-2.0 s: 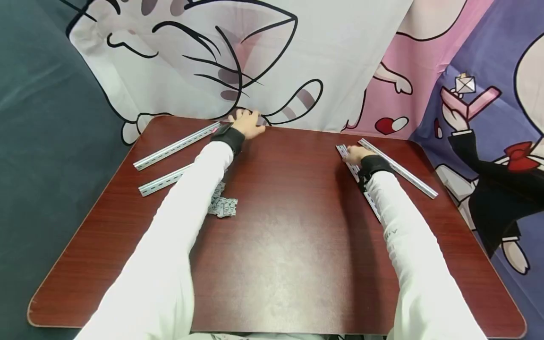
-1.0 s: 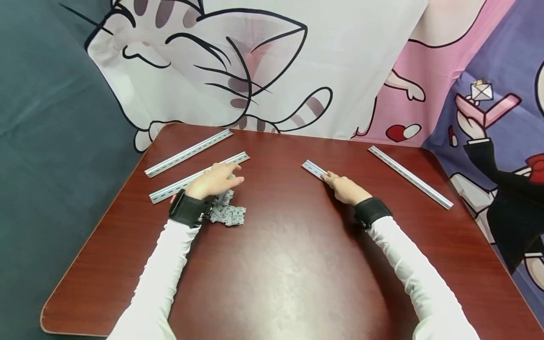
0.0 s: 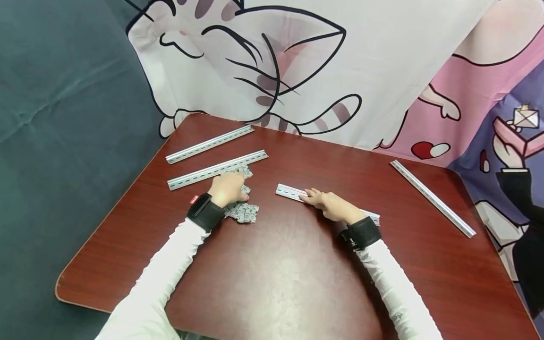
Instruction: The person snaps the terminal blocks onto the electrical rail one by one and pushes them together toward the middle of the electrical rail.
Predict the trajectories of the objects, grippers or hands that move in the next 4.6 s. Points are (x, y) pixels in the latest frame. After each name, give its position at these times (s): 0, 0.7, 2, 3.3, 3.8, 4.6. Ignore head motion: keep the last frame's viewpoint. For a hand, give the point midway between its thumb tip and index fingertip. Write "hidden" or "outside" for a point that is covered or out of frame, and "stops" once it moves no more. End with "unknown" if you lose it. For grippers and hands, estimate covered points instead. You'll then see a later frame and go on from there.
slotted metal DIN rail: (327, 204) (331, 199) (338, 200) stops
gray terminal block: hidden (286, 179) (299, 186) (293, 191) stops
left hand: (238, 187) (284, 181) (294, 186) (283, 214) (283, 215) (270, 204)
right hand: (303, 201) (310, 200) (290, 193) (291, 200) stops

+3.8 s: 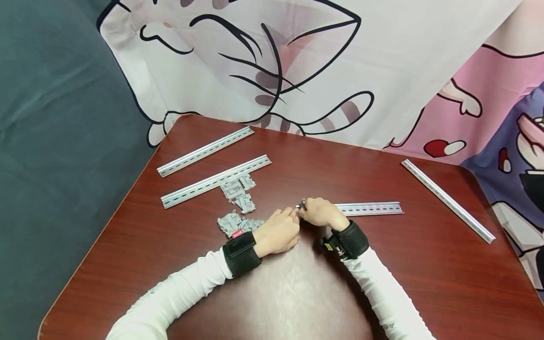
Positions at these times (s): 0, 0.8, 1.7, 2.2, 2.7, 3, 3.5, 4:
gray terminal block: hidden hidden (254, 205) (276, 201) (293, 202) (294, 204) (321, 199) (321, 210)
left hand: (291, 229) (278, 219) (246, 205) (268, 202) (284, 204) (286, 207) (289, 215) (294, 225)
right hand: (296, 215) (297, 215) (305, 211) (301, 200) (288, 197) (289, 202) (317, 199) (318, 208)

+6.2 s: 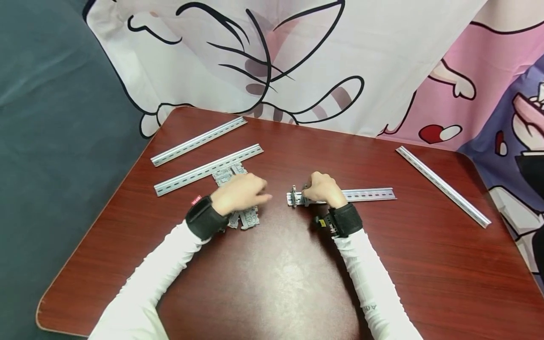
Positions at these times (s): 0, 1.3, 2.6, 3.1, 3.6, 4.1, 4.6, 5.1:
gray terminal block: hidden (247, 191) (295, 181) (338, 188) (342, 194) (348, 194) stops
left hand: (258, 200) (241, 186) (282, 183) (281, 209) stops
right hand: (303, 193) (301, 193) (291, 182) (333, 186) (338, 192) stops

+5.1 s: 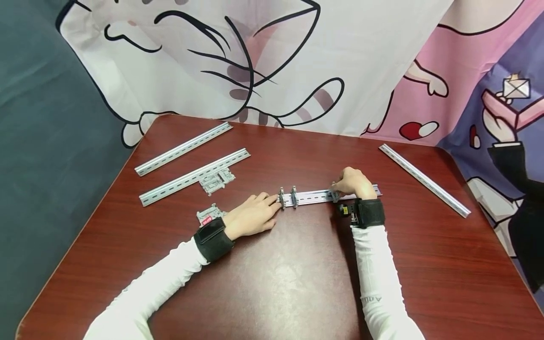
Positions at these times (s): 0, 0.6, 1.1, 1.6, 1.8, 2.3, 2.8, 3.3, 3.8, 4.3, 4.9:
gray terminal block: (294, 196) (294, 196) (294, 196) (294, 196) (293, 194) (298, 195) (313, 195) (319, 194) stops
right hand: (328, 191) (327, 192) (322, 190) (296, 190) (288, 197) (294, 196) (306, 194) (313, 193) (316, 191) stops

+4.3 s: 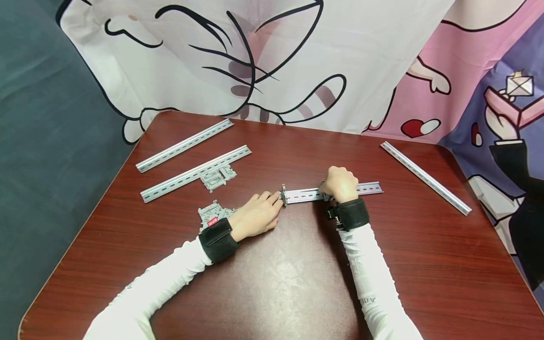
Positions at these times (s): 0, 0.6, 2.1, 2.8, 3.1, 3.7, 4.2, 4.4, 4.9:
gray terminal block: (284, 195) (284, 195) (291, 191) (297, 193) (301, 192) (307, 193) stops
right hand: (319, 187) (320, 186) (287, 194) (294, 193) (296, 192) (301, 192) (300, 193) (300, 192) (304, 190)

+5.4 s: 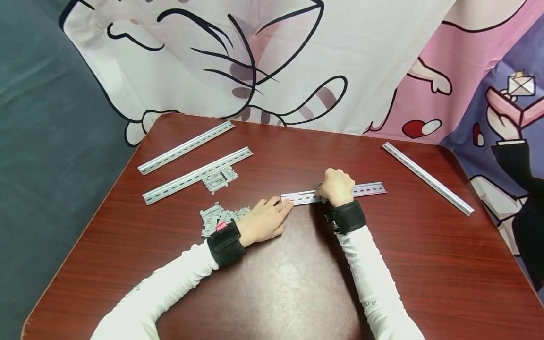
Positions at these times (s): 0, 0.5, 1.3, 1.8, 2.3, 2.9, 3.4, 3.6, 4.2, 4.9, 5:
slotted metal DIN rail: (333, 194) (333, 194) (333, 194) (333, 192) (330, 182) (327, 171) (324, 157) (324, 153) (322, 143) stops
gray terminal block: (320, 192) (325, 192) (333, 191) (333, 189) (330, 179) (327, 168) (324, 154) (324, 152) (323, 143) hidden hidden
gray terminal block: hidden hidden (335, 191) (335, 189) (333, 179) (329, 168) (326, 154) (325, 151) (324, 143) hidden hidden
gray terminal block: hidden hidden (339, 191) (339, 189) (336, 180) (331, 168) (328, 155) (328, 152) (326, 143) hidden hidden
left hand: (282, 214) (283, 214) (283, 214) (275, 212) (265, 216) (265, 216) (264, 217) (265, 218) (264, 219) (236, 196) (222, 189)
right hand: (315, 189) (321, 187) (330, 185) (330, 184) (328, 175) (325, 165) (321, 151) (320, 148) (318, 139) (318, 131) (316, 129)

